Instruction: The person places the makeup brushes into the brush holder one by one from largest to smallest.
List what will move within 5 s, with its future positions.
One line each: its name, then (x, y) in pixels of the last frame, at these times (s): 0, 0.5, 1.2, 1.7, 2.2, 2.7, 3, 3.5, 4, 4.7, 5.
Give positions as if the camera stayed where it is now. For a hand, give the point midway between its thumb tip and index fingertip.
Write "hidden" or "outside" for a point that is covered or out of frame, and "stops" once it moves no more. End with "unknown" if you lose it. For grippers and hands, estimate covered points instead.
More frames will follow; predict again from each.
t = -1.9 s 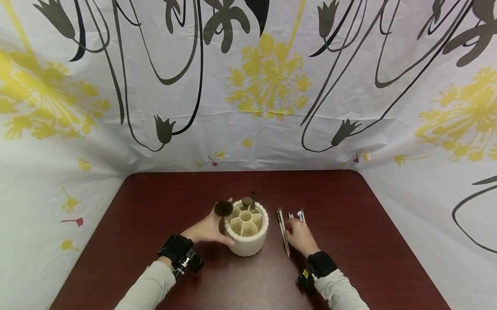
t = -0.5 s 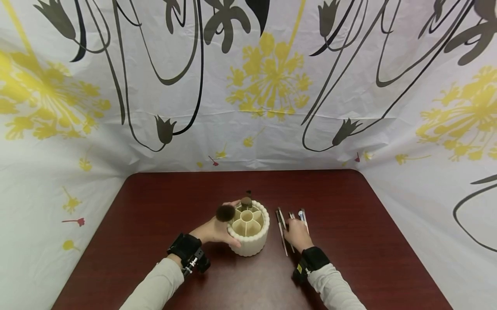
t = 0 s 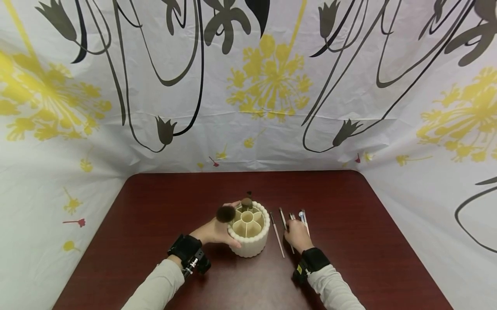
white makeup brush with brown bristles: (286, 226) (287, 225) (286, 221) (283, 214) (283, 209) (280, 205) (278, 204) (275, 203) (271, 204) (270, 206) (269, 207)
right hand: (290, 232) (291, 231) (290, 223) (287, 217) (287, 211) (283, 209) (281, 207) (278, 206) (273, 206) (274, 208) (273, 210)

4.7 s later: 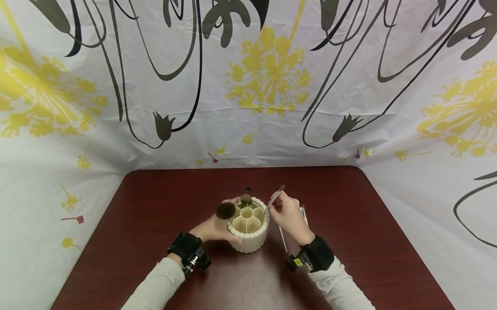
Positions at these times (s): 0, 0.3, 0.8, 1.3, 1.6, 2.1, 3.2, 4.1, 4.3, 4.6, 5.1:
white makeup brush with brown bristles: (270, 202) (269, 204) (267, 205) (267, 206) (267, 206) (267, 207) (263, 223) stops
right hand: (274, 204) (273, 206) (270, 209) (270, 208) (270, 208) (269, 208) (290, 204) (298, 212) (303, 214) (308, 219) (308, 222)

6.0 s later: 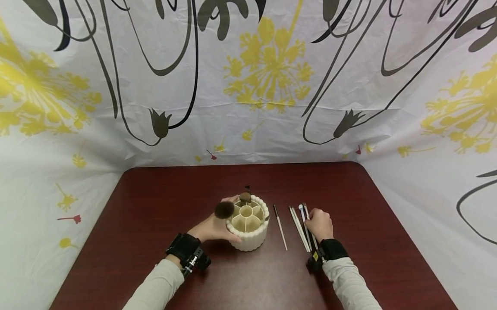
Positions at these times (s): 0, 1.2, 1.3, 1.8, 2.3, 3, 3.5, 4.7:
small white makeup brush with dark bristles: (309, 220) (306, 215) (304, 214) (300, 210) (296, 207) (291, 206) (287, 203) (283, 198)
right hand: (313, 222) (308, 213) (307, 212) (303, 209) (298, 207) (297, 203) (293, 201) (288, 197)

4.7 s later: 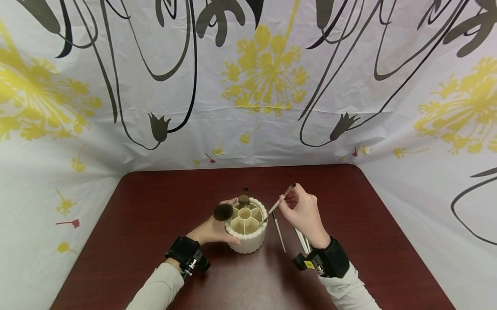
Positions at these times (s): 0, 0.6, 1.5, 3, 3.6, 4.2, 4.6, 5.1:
small white makeup brush with dark bristles: (280, 200) (275, 203) (271, 205) (265, 213) (260, 219) stops
right hand: (286, 199) (281, 202) (277, 205) (271, 212) (269, 214) (277, 212) (288, 217) (298, 219)

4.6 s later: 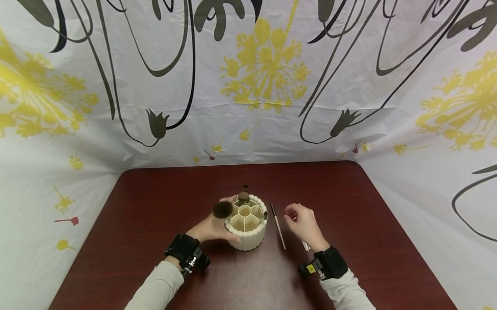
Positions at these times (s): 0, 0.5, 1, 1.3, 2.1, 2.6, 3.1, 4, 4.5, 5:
pale lavender brush with white tip: (304, 225) (304, 225) (304, 225) (304, 225) (304, 225) (304, 225) (306, 224) (306, 224) (307, 220) (300, 214)
right hand: (288, 215) (298, 217) (304, 217) (306, 218) (307, 222) (306, 223) (308, 222) (308, 223) (308, 220) (303, 211)

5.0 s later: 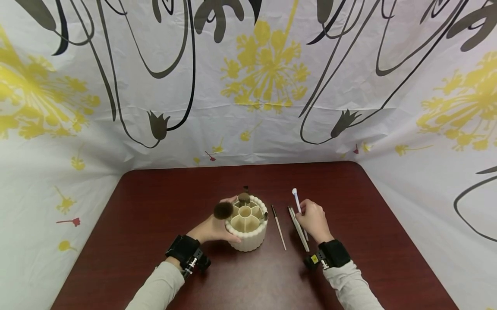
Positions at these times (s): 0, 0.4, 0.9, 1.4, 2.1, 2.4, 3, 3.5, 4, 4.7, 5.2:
pale lavender brush with white tip: (301, 214) (297, 211) (294, 208) (291, 206) (288, 202) (287, 200) (283, 199) (278, 200) (276, 201) (270, 206) (267, 208)
right hand: (303, 212) (298, 209) (295, 207) (294, 205) (292, 201) (291, 201) (286, 200) (282, 202) (279, 203) (273, 207) (271, 208)

